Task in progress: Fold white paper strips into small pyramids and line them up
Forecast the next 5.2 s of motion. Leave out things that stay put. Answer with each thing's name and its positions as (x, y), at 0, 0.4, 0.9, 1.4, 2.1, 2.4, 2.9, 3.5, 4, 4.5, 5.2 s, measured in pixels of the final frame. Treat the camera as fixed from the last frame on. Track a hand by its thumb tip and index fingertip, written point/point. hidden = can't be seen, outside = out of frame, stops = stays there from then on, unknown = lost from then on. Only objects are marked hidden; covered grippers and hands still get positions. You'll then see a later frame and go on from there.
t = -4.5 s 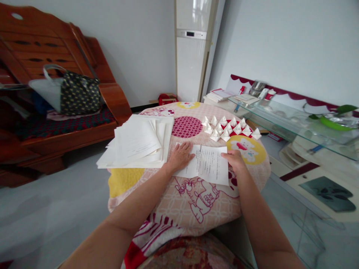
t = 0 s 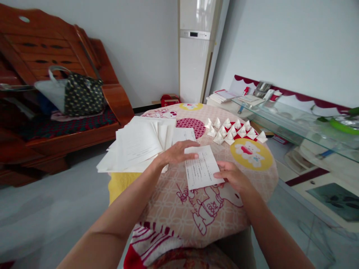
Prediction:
printed white paper half-sheet (dense text): (202, 167) (202, 165) (199, 162) (202, 160) (201, 160) (202, 160) (201, 160) (202, 160) (203, 160) (205, 161) (202, 158)
left hand: (197, 155)/(200, 145) (199, 184)/(205, 173) (202, 183)/(202, 180) (192, 157)/(190, 161) (187, 157)/(187, 147) (188, 156)/(186, 147) (188, 156)/(185, 147) (189, 156)/(187, 149) (189, 155)/(195, 155) (198, 164)/(203, 159) (197, 167)/(202, 161)
right hand: (214, 176)/(208, 166) (213, 170)/(212, 161) (216, 178)/(212, 181) (212, 157)/(213, 160) (211, 158)/(212, 152) (211, 157)/(211, 155) (211, 157)/(212, 155) (211, 157)/(212, 155) (211, 156)/(212, 155) (212, 156)/(210, 155) (205, 164)/(202, 167)

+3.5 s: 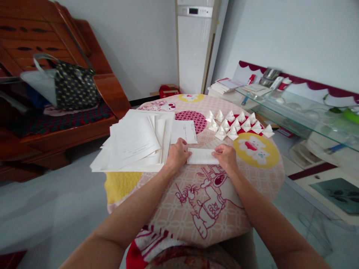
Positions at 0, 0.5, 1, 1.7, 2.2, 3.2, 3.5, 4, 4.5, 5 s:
left hand: (189, 153)/(187, 145) (189, 152)/(195, 151) (199, 161)/(204, 156) (198, 164)/(203, 158) (199, 164)/(205, 158) (196, 165)/(203, 155) (188, 165)/(203, 157) (183, 157)/(197, 155) (187, 161)/(199, 154) (196, 161)/(202, 160)
right hand: (213, 153)/(213, 151) (213, 153)/(213, 151) (213, 153)/(212, 151) (206, 161)/(202, 164) (206, 166)/(203, 167) (207, 164)/(207, 164) (207, 164)/(207, 163) (201, 166)/(200, 165) (204, 163)/(200, 164) (214, 157)/(211, 158)

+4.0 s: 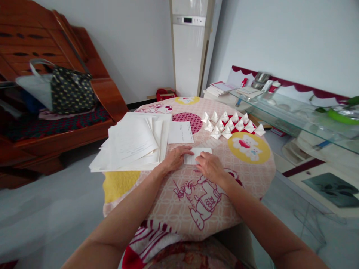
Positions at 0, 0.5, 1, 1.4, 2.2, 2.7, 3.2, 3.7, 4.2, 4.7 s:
left hand: (180, 157)/(194, 155) (184, 160)/(196, 154) (193, 159)/(198, 159) (193, 165)/(198, 164) (192, 159)/(192, 161) (190, 154)/(189, 147) (190, 154)/(189, 147) (190, 153)/(189, 147) (192, 154)/(198, 156) (197, 160)/(203, 159)
right hand: (198, 165)/(197, 164) (200, 162)/(197, 163) (209, 155)/(207, 156) (209, 164)/(204, 168) (209, 162)/(212, 167) (207, 158)/(205, 154) (207, 158)/(204, 156) (207, 157)/(204, 156) (207, 157)/(204, 155) (207, 160)/(205, 154)

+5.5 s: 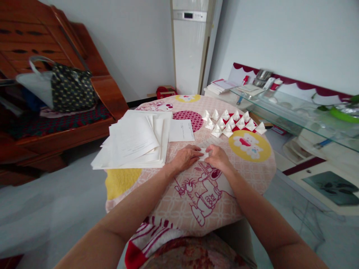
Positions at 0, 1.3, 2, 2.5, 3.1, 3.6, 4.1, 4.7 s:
left hand: (197, 158)/(203, 156) (189, 159)/(202, 155) (192, 157)/(201, 148) (194, 159)/(200, 145) (195, 155)/(200, 154) (196, 157)/(198, 162) (185, 158)/(193, 162) (183, 158)/(193, 161)
right hand: (207, 160)/(206, 152) (206, 160)/(206, 155) (211, 155)/(209, 155) (208, 155)/(207, 155) (207, 150)/(209, 158) (211, 149)/(212, 148) (210, 157)/(207, 149) (203, 164)/(197, 167)

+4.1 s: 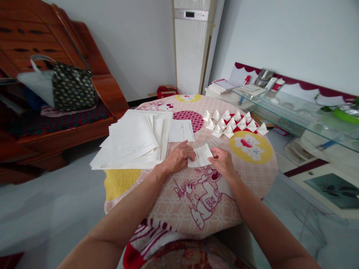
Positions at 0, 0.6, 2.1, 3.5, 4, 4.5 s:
left hand: (185, 159)/(193, 163) (183, 159)/(193, 162) (192, 155)/(192, 156) stops
right hand: (210, 158)/(207, 150) (203, 165)/(197, 168) (204, 169)/(200, 172) stops

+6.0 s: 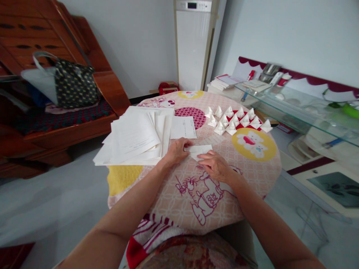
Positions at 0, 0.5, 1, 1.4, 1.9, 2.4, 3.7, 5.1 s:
left hand: (186, 152)/(192, 146) (190, 153)/(196, 152) (190, 154)/(196, 154) (191, 154)/(197, 155) (195, 160)/(200, 163) (195, 162)/(201, 167) (194, 164)/(203, 168) (194, 167)/(203, 166)
right hand: (204, 165)/(200, 170) (204, 164)/(199, 168) (202, 162)/(200, 167) (213, 158)/(205, 159) (218, 162)/(205, 156) (208, 154)/(207, 158) (202, 151)/(202, 153) (201, 150)/(201, 152)

